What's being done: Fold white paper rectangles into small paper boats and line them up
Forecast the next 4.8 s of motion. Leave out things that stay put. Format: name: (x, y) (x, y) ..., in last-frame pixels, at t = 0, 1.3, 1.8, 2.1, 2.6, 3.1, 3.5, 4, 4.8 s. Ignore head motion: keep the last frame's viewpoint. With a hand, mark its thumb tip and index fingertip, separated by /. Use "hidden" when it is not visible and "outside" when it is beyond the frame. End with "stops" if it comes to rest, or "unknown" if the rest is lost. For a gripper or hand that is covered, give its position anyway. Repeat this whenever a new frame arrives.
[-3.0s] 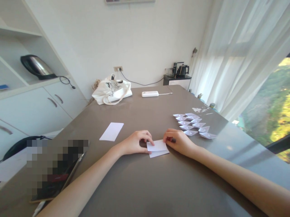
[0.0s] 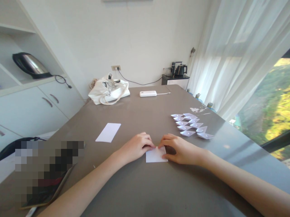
folded white paper: (156, 155) (155, 155) (156, 155) (157, 154) (156, 154) (157, 155) (158, 145) (156, 141) (160, 138)
left hand: (153, 148)/(156, 150) (147, 148)/(146, 151) (150, 149)/(146, 149) (150, 149)/(146, 149) (150, 148)/(149, 149) (153, 149)/(150, 149) (155, 138)/(151, 142) (154, 134)/(151, 135) (159, 138)/(161, 135)
right hand: (165, 156)/(158, 150) (164, 153)/(159, 151) (164, 153)/(160, 151) (169, 149)/(166, 150) (167, 160)/(165, 145) (162, 148)/(160, 148) (162, 139)/(163, 144) (164, 135)/(164, 142) (166, 135)/(166, 134)

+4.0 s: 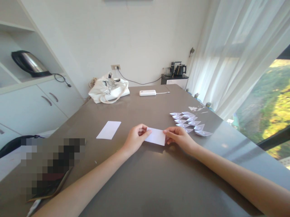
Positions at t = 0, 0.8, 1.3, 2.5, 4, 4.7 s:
folded white paper: (155, 137) (159, 134) (160, 138) (156, 139) (157, 143) (160, 138)
left hand: (153, 131)/(150, 132) (158, 134)/(160, 132) (154, 133)/(159, 136) (159, 136)/(158, 138) (158, 134)/(154, 141) (158, 137)/(156, 148)
right hand: (163, 131)/(163, 138) (164, 131)/(165, 130) (166, 134)/(164, 136) (161, 138)/(162, 143) (160, 138)/(161, 143) (163, 134)/(165, 139)

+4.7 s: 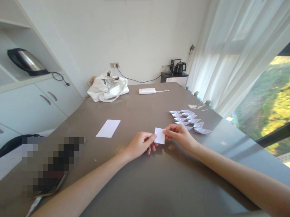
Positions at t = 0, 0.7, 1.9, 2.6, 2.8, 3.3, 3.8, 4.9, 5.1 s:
folded white paper: (159, 136) (163, 144) (161, 138) (162, 145) (160, 145) (160, 145) stops
left hand: (158, 134)/(155, 146) (161, 145)/(155, 155) (158, 138)/(153, 149) (158, 139)/(157, 140) (155, 140)/(154, 141) (158, 143)/(157, 144) (157, 143)/(160, 146) (155, 146)/(157, 149) (154, 144)/(156, 146)
right hand: (162, 132)/(164, 137) (159, 143)/(160, 144) (169, 133)/(161, 132) (160, 141)/(161, 141) (162, 140)/(161, 138) (162, 141)/(157, 140) (162, 142)/(157, 140) (159, 140)/(161, 143) (158, 141)/(159, 142)

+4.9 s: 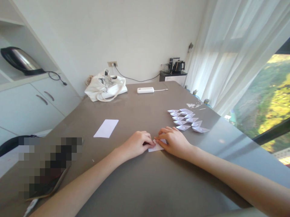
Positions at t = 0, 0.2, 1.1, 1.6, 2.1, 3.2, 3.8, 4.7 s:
left hand: (153, 145)/(155, 148) (152, 144)/(154, 145) (150, 148)/(150, 141) (154, 145)/(156, 145) stops
right hand: (157, 140)/(159, 142) (156, 141)/(158, 142) (157, 141)/(157, 141) (161, 139)/(163, 138) (161, 143)/(159, 146) (159, 146)/(158, 149) (162, 144)/(158, 146) (168, 145)/(166, 148)

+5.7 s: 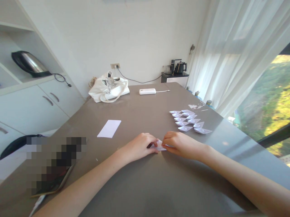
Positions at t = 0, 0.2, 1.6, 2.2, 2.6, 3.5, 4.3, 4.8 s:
folded white paper: (160, 146) (159, 146) (159, 145) (160, 145) (160, 142) (159, 139) stops
left hand: (159, 151)/(159, 148) (158, 148)/(158, 150) (144, 148)/(151, 153) (156, 145)/(155, 143) (157, 141)/(156, 138) (156, 140)/(155, 142) (157, 144)/(156, 146) (152, 147)/(151, 148)
right hand: (164, 146)/(167, 151) (164, 146)/(166, 149) (167, 143)/(164, 142) (164, 141)/(164, 143) (165, 142)/(165, 144) (163, 139)/(165, 141) (168, 142)/(165, 147) (175, 141)/(174, 146)

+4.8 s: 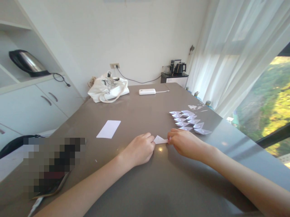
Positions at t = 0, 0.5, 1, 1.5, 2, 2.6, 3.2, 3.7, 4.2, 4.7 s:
folded white paper: (159, 140) (160, 138) (161, 137) (161, 141) (162, 141) (159, 147) (160, 144) (162, 142) stops
left hand: (152, 148)/(151, 149) (156, 141)/(156, 141) (159, 140)/(160, 138) (162, 140)/(164, 144) (161, 139)/(164, 144) (162, 148)/(166, 140) (161, 145)/(162, 138) (160, 141)/(162, 134) (163, 143)/(161, 145) (162, 143)/(161, 146)
right hand: (175, 142)/(174, 147) (167, 143)/(165, 137) (161, 137)/(161, 134) (162, 136)/(163, 139) (163, 133)/(164, 138) (158, 142)/(158, 143) (163, 144)/(163, 140) (161, 141)/(168, 136) (162, 138)/(163, 136) (160, 141)/(162, 144)

